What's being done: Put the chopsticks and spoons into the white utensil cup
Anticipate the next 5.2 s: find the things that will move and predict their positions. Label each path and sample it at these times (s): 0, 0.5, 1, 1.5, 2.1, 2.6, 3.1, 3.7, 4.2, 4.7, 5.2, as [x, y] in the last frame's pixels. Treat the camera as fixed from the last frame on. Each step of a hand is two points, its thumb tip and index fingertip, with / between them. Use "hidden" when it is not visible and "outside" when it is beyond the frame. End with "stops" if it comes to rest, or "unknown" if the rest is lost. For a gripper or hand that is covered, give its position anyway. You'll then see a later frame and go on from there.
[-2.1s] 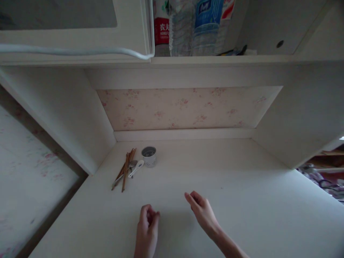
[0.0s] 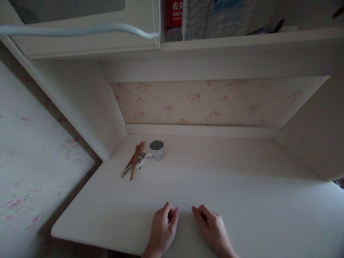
white utensil cup: [157, 150] [157, 150] [157, 150] [157, 150] [157, 150] [157, 150] [157, 150] [157, 148] [191, 173] [215, 198] [213, 197]
left hand: [178, 209]/[174, 220] [178, 209]/[174, 220] [179, 209]/[174, 220] [178, 209]/[173, 220] [178, 208]/[174, 219] [178, 209]/[174, 220] [177, 208]/[173, 219] [176, 205]/[171, 217] [177, 209]/[172, 219] [151, 171]/[148, 173] [147, 162]/[146, 155]
right hand: [194, 209]/[199, 223] [194, 209]/[200, 223] [193, 209]/[200, 223] [193, 209]/[200, 223] [193, 209]/[200, 223] [193, 209]/[199, 223] [170, 172]/[170, 166] [152, 153]/[160, 144] [186, 179]/[192, 168] [209, 206]/[217, 190] [206, 207]/[214, 192]

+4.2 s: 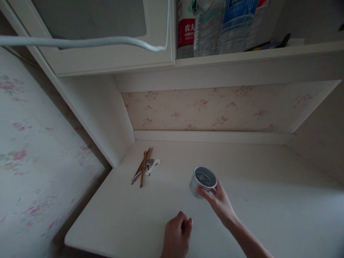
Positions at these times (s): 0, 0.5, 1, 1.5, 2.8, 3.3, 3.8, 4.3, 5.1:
white utensil cup: [203, 181] [231, 209] [229, 207] [227, 206] [228, 207] stops
white ceramic spoon: [154, 166] [154, 166] [156, 163] [176, 179] [210, 207] stops
long thin metal spoon: hidden hidden hidden [162, 168] [186, 184] stops
large metal spoon: [144, 170] [144, 170] hidden hidden [197, 208] [187, 216] stops
wooden chopstick: hidden hidden hidden hidden [185, 217] [186, 206] [189, 198] [224, 175] [226, 181]
left hand: [190, 219]/[186, 231] [161, 178]/[158, 180] [156, 169]/[154, 161] [171, 184]/[175, 177] [188, 196]/[185, 199] [186, 188]/[183, 192] [189, 175]/[188, 181] [224, 168]/[221, 171] [226, 186]/[223, 185]
right hand: [198, 187]/[203, 175] [224, 217]/[230, 200] [221, 218]/[227, 201] [220, 217]/[226, 200] [220, 216]/[226, 199] [220, 217]/[227, 199] [220, 218]/[227, 200] [220, 217]/[226, 200] [221, 217]/[226, 197]

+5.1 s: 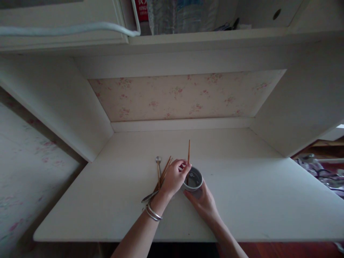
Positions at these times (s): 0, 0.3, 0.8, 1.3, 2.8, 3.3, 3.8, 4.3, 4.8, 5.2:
wooden chopstick: [159, 182] [159, 182] [159, 182] [151, 192] [198, 155] [193, 161] stops
wooden chopstick: hidden hidden [158, 183] [158, 183] [158, 183] [158, 183] [158, 183] [161, 178] [161, 179] [156, 174]
left hand: [190, 164]/[189, 163] [179, 178]/[180, 175] [188, 218]/[191, 218] unknown
right hand: [187, 190]/[193, 174] [187, 191]/[192, 177] [196, 200]/[208, 184] [157, 184]/[156, 182] [196, 156]/[196, 156] [192, 166]/[190, 165] [188, 192]/[195, 174] [188, 191]/[194, 177] stops

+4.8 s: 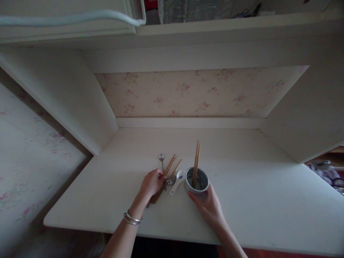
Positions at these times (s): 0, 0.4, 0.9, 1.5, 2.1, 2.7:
wooden chopstick: [164, 176] [159, 172] [159, 154] [188, 153] [193, 160] [193, 160]
left hand: [165, 176]/[164, 178] [162, 167]/[162, 169] [161, 156]/[160, 153] [191, 161]/[190, 159] [194, 162]/[196, 162] [194, 163]/[195, 163]

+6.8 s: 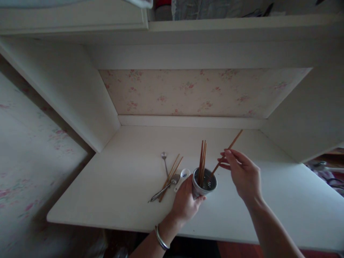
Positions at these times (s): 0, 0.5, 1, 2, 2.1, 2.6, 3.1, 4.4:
wooden chopstick: [226, 154] [209, 161] [209, 160] [211, 162] stops
wooden chopstick: [170, 176] [170, 176] [170, 176] [170, 176] [170, 176] [170, 174] [169, 166] [203, 162]
left hand: [205, 200]/[197, 175] [204, 199]/[198, 175] [205, 199]/[198, 175] [203, 202]/[197, 178] [198, 206]/[194, 182] [171, 173]/[170, 176] [170, 165]/[169, 170] [203, 167]/[203, 168]
right hand: [226, 151]/[224, 150] [210, 161]/[205, 161] [210, 160]/[205, 162] [198, 191]/[206, 171] [197, 191]/[203, 173] stops

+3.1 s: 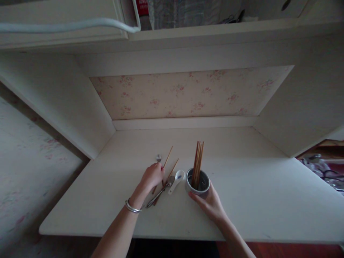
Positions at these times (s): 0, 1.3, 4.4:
wooden chopstick: [163, 168] [194, 163] [191, 158]
wooden chopstick: [166, 182] hidden [215, 141]
left hand: [164, 168]/[163, 173] [194, 168]/[195, 169] [201, 194]/[192, 171]
right hand: [191, 193]/[198, 174] [191, 192]/[198, 174] [211, 146]/[215, 137]

